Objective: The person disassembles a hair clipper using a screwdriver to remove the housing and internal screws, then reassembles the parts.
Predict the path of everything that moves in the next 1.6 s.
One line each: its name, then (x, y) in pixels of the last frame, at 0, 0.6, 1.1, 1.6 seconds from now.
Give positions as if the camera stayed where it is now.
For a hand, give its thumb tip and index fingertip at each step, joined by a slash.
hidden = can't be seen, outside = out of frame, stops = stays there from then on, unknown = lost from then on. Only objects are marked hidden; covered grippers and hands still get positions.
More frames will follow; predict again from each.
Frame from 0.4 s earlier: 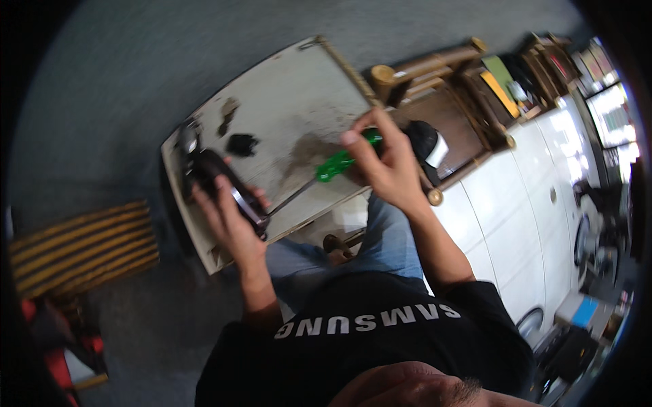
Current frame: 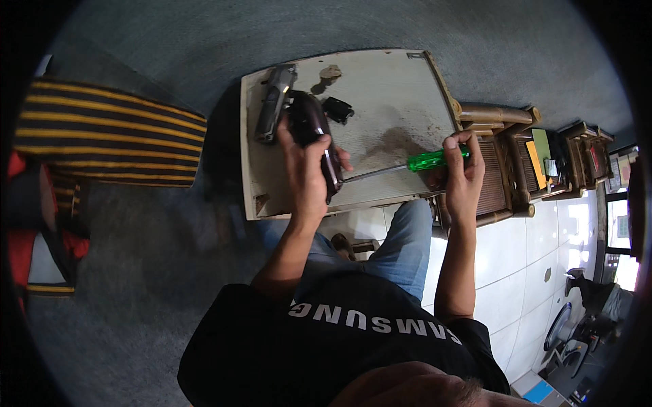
dark maroon hair clipper: (317, 142) (344, 130) (345, 131) (345, 139)
green-handled screwdriver: (416, 163) (462, 117) (446, 116) (402, 134)
left hand: (323, 139)/(306, 110) (366, 138)/(323, 97) (357, 133)/(335, 103) (341, 127)/(346, 111)
right hand: (449, 138)/(448, 147) (491, 134)/(485, 137) (450, 138)/(464, 126) (413, 153)/(420, 142)

